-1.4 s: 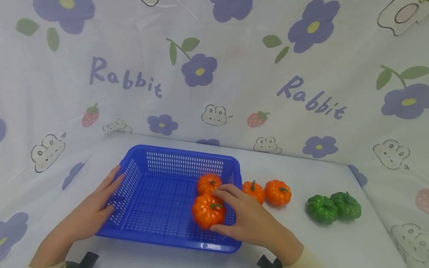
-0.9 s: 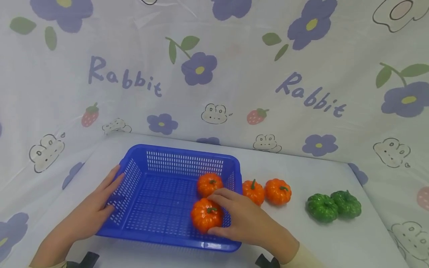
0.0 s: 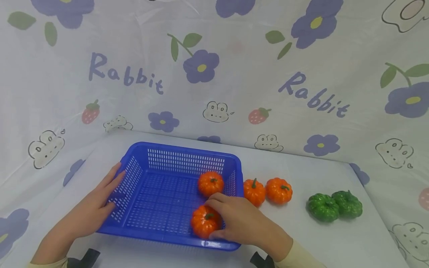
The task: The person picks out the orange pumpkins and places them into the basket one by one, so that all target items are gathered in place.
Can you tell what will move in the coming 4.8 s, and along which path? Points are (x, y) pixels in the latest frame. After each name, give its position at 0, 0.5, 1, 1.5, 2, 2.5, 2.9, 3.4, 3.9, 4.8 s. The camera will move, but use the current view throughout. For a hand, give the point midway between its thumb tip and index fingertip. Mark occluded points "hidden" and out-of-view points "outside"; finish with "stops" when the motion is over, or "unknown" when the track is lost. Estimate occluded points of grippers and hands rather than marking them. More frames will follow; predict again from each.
right hand: (211, 214) (212, 214) (211, 215) (209, 212) (224, 200) (238, 194) (239, 193) (257, 186) (270, 183) (282, 182)

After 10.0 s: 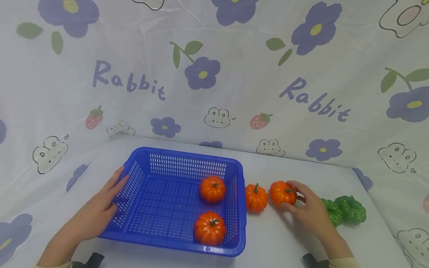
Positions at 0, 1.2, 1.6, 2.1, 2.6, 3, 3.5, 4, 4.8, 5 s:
small orange pumpkin: (283, 194) (286, 184) (284, 181) (282, 179) (281, 178) (279, 176) (276, 174) (269, 170) (254, 167) (252, 167)
right hand: (282, 188) (284, 179) (282, 177) (280, 176) (279, 174) (278, 173) (274, 170) (269, 167) (256, 163) (255, 164)

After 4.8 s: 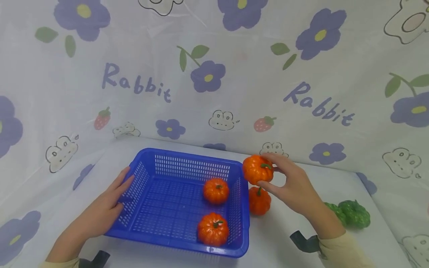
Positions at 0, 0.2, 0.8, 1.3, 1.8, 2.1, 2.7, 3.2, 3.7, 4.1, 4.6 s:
small orange pumpkin: (258, 170) (256, 170) (249, 170) (246, 169) (236, 167) (233, 167) (222, 163) (216, 163) (212, 162) (209, 161) (202, 161)
right hand: (260, 166) (258, 167) (251, 166) (248, 165) (239, 163) (236, 163) (226, 159) (220, 158) (217, 158) (213, 158) (207, 158)

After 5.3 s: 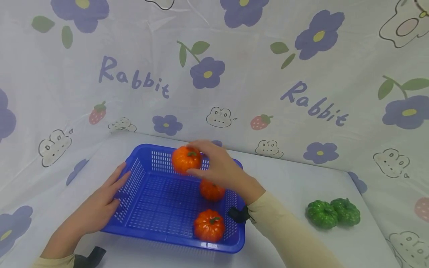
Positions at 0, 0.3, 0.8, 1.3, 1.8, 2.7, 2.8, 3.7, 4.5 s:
small orange pumpkin: (186, 161) (182, 162) (175, 161) (166, 162) (161, 166) (155, 167) (153, 168) (153, 171) (152, 178)
right hand: (193, 157) (188, 159) (180, 159) (173, 159) (168, 161) (163, 163) (161, 164) (163, 166) (163, 171)

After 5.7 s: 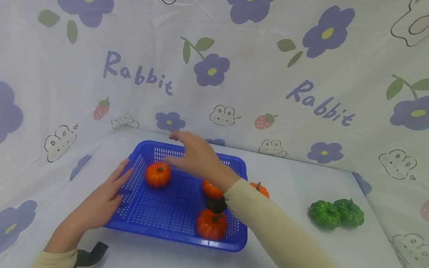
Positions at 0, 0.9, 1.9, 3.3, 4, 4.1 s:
right hand: (175, 147) (217, 144) (262, 150) (277, 175) (263, 185) (262, 186)

